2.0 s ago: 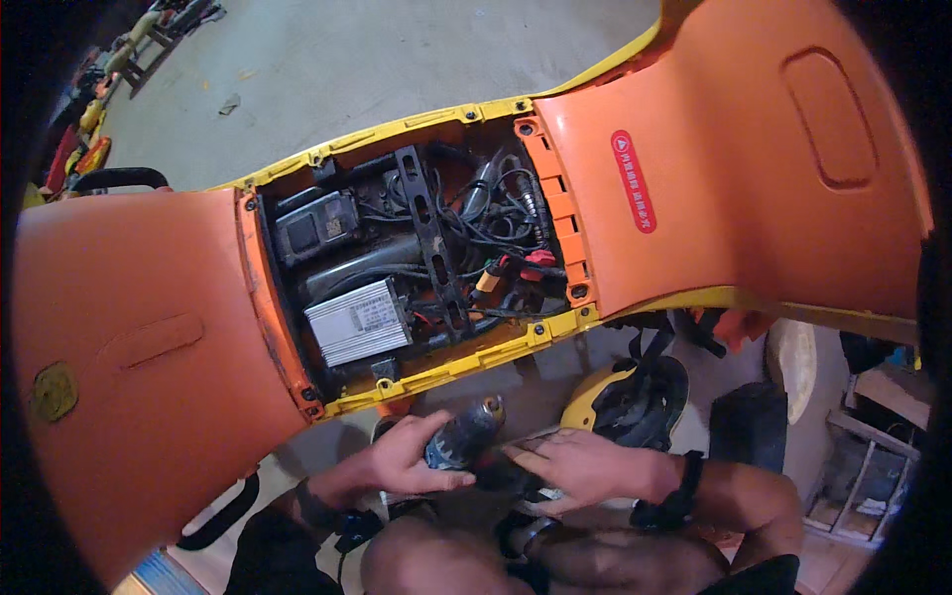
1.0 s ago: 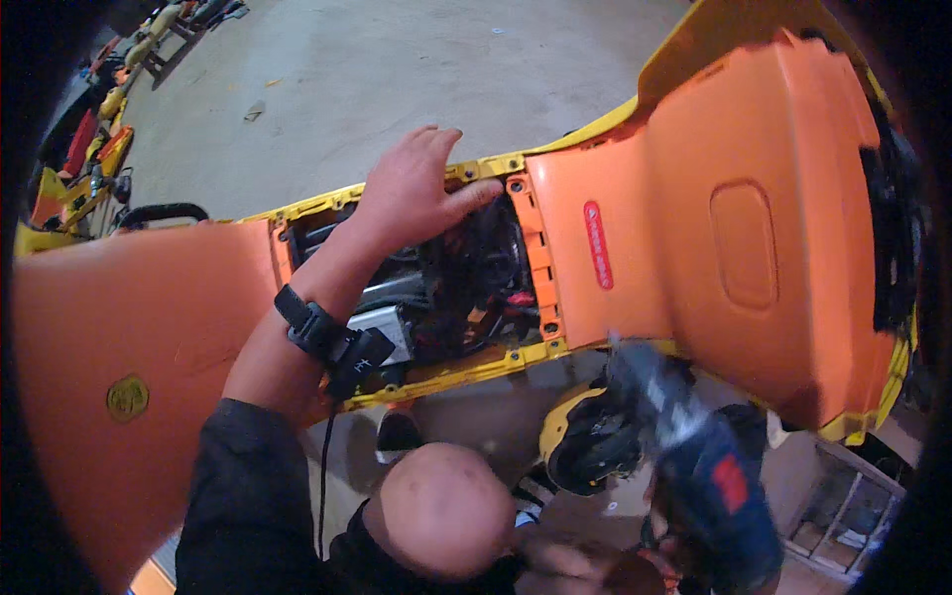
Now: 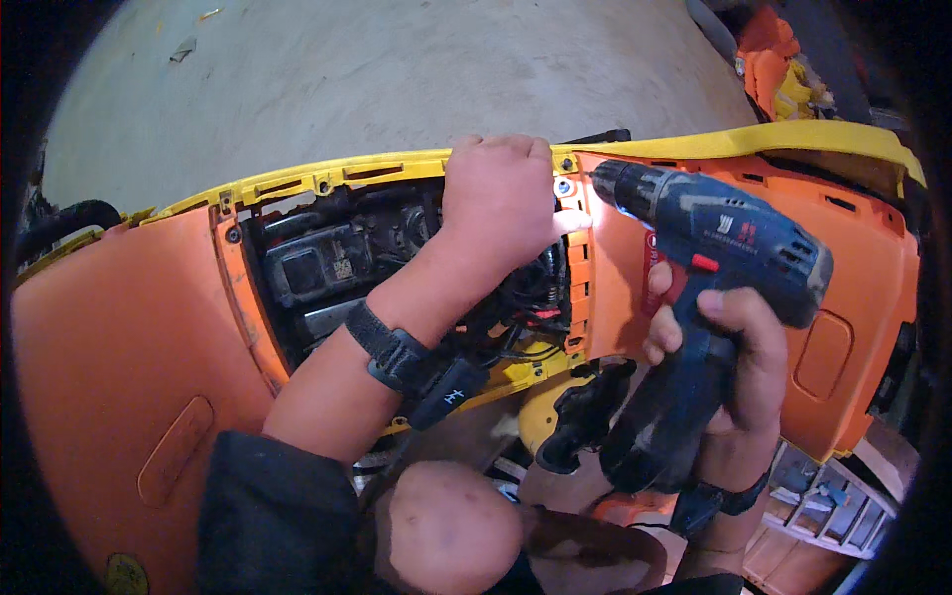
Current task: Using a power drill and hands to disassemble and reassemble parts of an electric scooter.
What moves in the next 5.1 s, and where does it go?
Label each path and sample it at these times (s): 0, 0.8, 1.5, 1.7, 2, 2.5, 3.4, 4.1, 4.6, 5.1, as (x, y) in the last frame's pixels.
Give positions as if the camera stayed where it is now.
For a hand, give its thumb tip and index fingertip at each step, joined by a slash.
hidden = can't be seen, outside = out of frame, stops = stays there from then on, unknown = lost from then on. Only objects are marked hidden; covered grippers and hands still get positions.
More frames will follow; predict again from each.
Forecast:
blue cordless power drill: (714, 260) (701, 220) (698, 223) (698, 217) (713, 229) (706, 228) (704, 259) (702, 254) stops
right hand: (713, 293)/(669, 263) (711, 246)/(662, 229) (698, 247)/(663, 244) (696, 235)/(662, 237) (712, 259)/(673, 239) (707, 262)/(663, 226) (707, 301)/(663, 253) (705, 297)/(661, 246) (698, 302)/(656, 246) (688, 296)/(655, 250)

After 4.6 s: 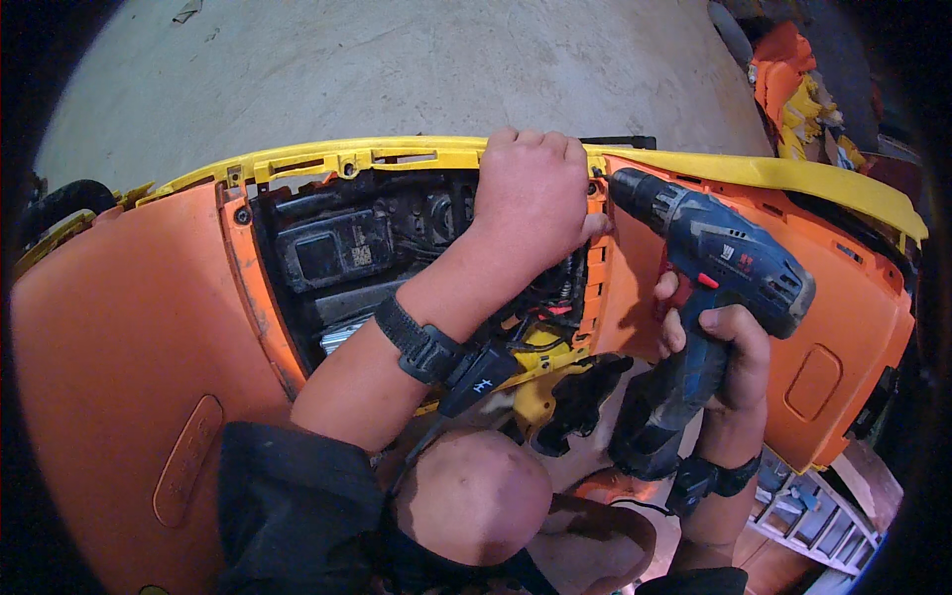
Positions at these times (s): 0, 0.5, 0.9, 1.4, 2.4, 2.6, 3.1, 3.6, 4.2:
blue cordless power drill: (717, 278) (714, 275) (714, 268) (711, 264) (703, 247) (700, 250) (773, 289) (696, 332) (674, 336)
left hand: (597, 221)/(561, 167) (593, 216)/(560, 164) (594, 214)/(562, 161) (594, 216)/(561, 164) (527, 187)/(506, 154) (534, 192)/(505, 161) (520, 184)/(502, 159) (493, 154)/(499, 124) (518, 161)/(511, 128)
right hand: (712, 318)/(676, 258) (705, 313)/(676, 263) (705, 304)/(669, 255) (700, 297)/(672, 277) (680, 275)/(658, 256) (684, 285)/(665, 261) (775, 346)/(742, 260) (697, 371)/(657, 323) (687, 363)/(620, 324)

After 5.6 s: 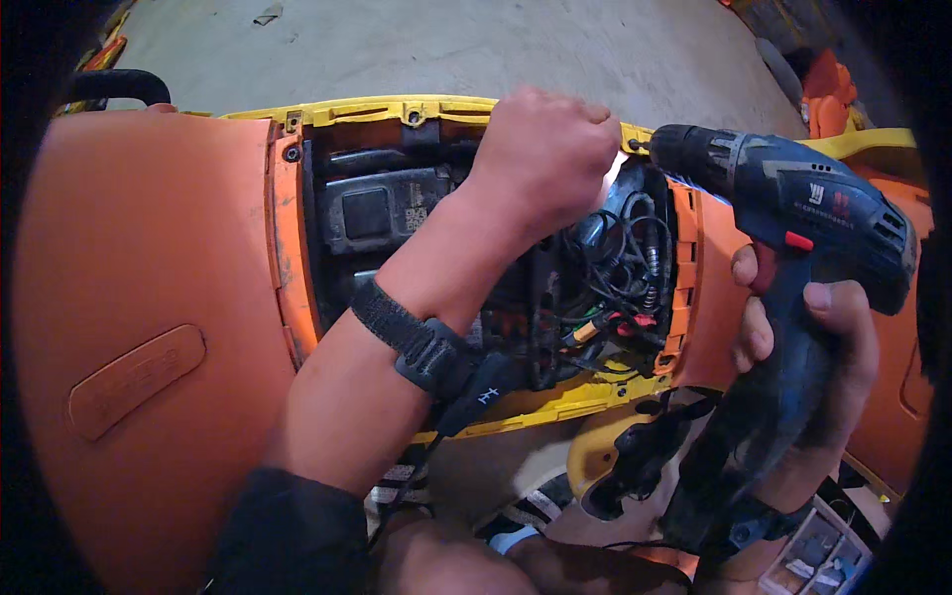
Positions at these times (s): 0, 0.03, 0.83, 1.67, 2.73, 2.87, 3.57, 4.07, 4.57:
blue cordless power drill: (803, 238) (800, 236) (788, 233) (805, 232) (798, 247) (776, 258) (718, 409) (663, 421) (633, 423)
left hand: (598, 151)/(598, 136) (597, 150)/(594, 137) (605, 150)/(588, 138) (613, 160)/(617, 142) (602, 155)/(601, 136) (604, 160)/(592, 133) (591, 143)/(597, 125) (599, 149)/(610, 127) (610, 151)/(610, 125)
right hand: (818, 265)/(748, 243) (814, 265)/(743, 244) (800, 269)/(733, 240) (815, 280)/(790, 245) (798, 257)/(765, 230) (799, 315)/(774, 269) (705, 459)/(691, 401) (630, 455)/(661, 386) (599, 456)/(637, 381)

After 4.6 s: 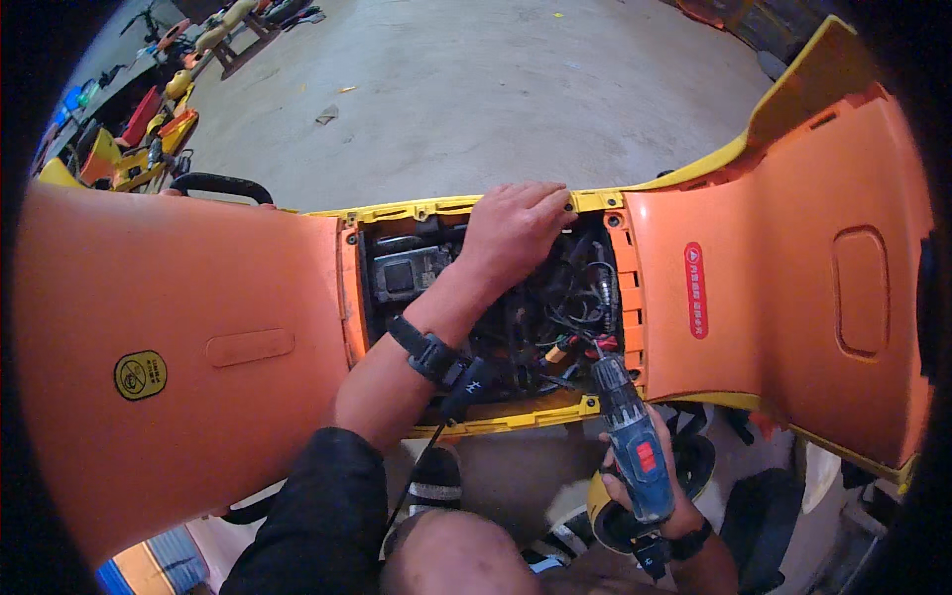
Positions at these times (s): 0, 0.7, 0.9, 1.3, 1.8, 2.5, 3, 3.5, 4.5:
blue cordless power drill: (637, 449) (632, 450) (631, 454) (576, 441) (533, 514) (521, 497) (526, 495) (540, 477) (576, 462)
left hand: (570, 216)/(567, 196) (565, 222)/(556, 200) (575, 218)/(563, 199) (553, 208)/(545, 181) (545, 198)/(537, 175) (533, 193)/(526, 169) (537, 197)/(534, 175) (516, 200)/(515, 183) (545, 210)/(542, 190)
right hand: (604, 480)/(639, 410) (593, 470)/(613, 410) (600, 455)/(603, 423) (576, 462)/(583, 418) (561, 522)/(563, 495) (547, 518)/(539, 468) (540, 523)/(537, 460) (546, 507)/(534, 458) (563, 483)/(559, 475)

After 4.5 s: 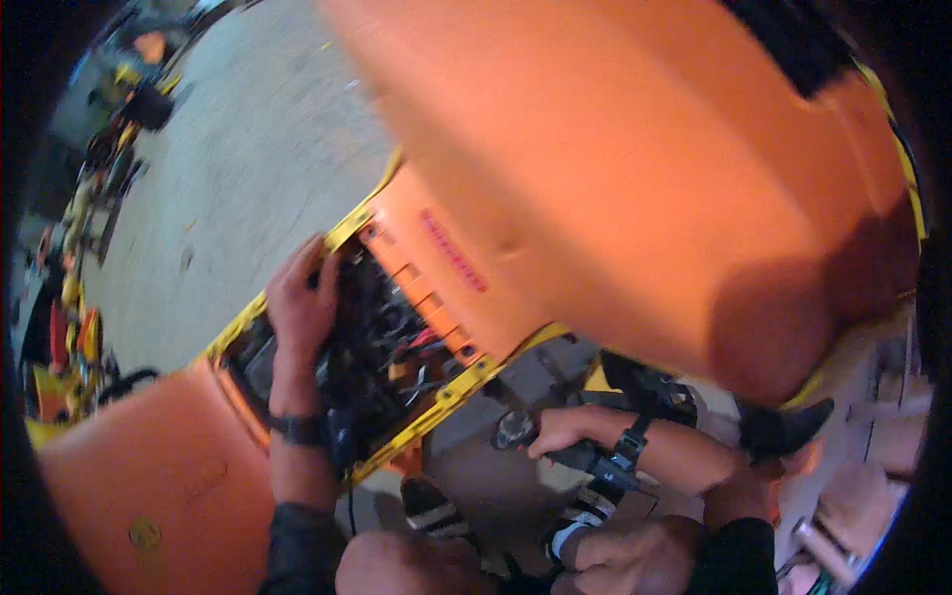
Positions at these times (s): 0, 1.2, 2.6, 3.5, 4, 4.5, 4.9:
left hand: (325, 261)/(317, 245) (329, 260)/(319, 245) (339, 273)/(326, 252) (431, 411)/(433, 375) (433, 412)/(429, 362) (437, 406)/(433, 364) (434, 402)/(434, 368)
right hand: (521, 457)/(517, 451) (541, 451)/(532, 447) (537, 451)/(529, 446) (535, 463)/(523, 451) (530, 465)/(516, 453) (530, 463)/(522, 458) (532, 460)/(536, 462)

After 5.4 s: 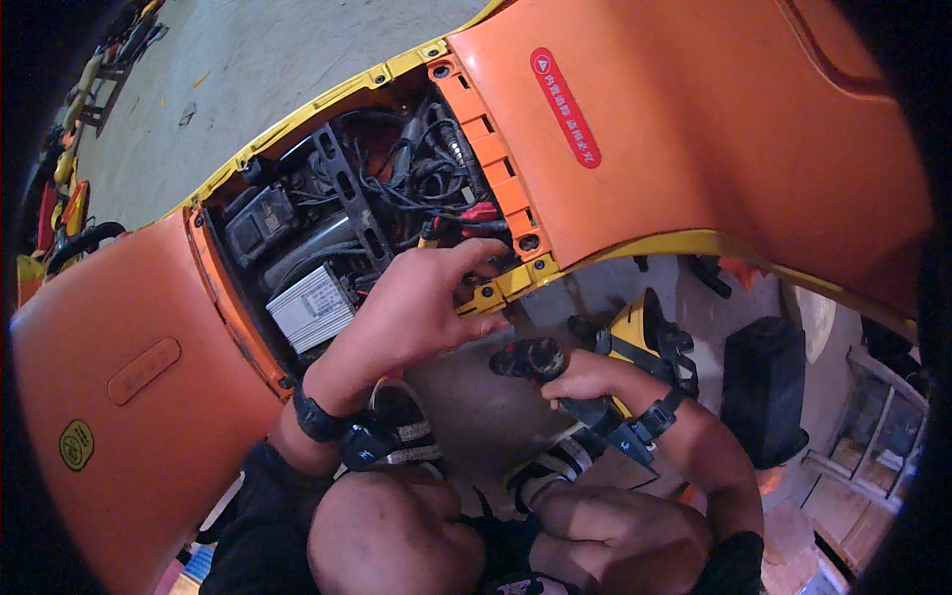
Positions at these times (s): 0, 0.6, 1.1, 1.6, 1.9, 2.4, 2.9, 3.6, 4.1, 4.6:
blue cordless power drill: (543, 363) (543, 363) (581, 407) (683, 390) (686, 389) (658, 382) (630, 395) (616, 379) (535, 418) (568, 468)
left hand: (495, 318)/(502, 248) (493, 320)/(511, 260) (488, 301)/(512, 256) (478, 292)/(502, 239) (480, 294)/(503, 246) (481, 295)/(500, 251) (476, 296)/(507, 243) (483, 300)/(509, 255) (466, 308)/(504, 251) (477, 299)/(477, 265)
right hand: (544, 393)/(545, 395) (542, 394)/(544, 394) (593, 454)/(565, 377) (657, 394)/(652, 353) (641, 399)/(645, 360) (602, 412)/(611, 358) (580, 420)/(588, 352) (588, 433)/(578, 325) (566, 499)/(568, 330) (612, 509)/(594, 362)

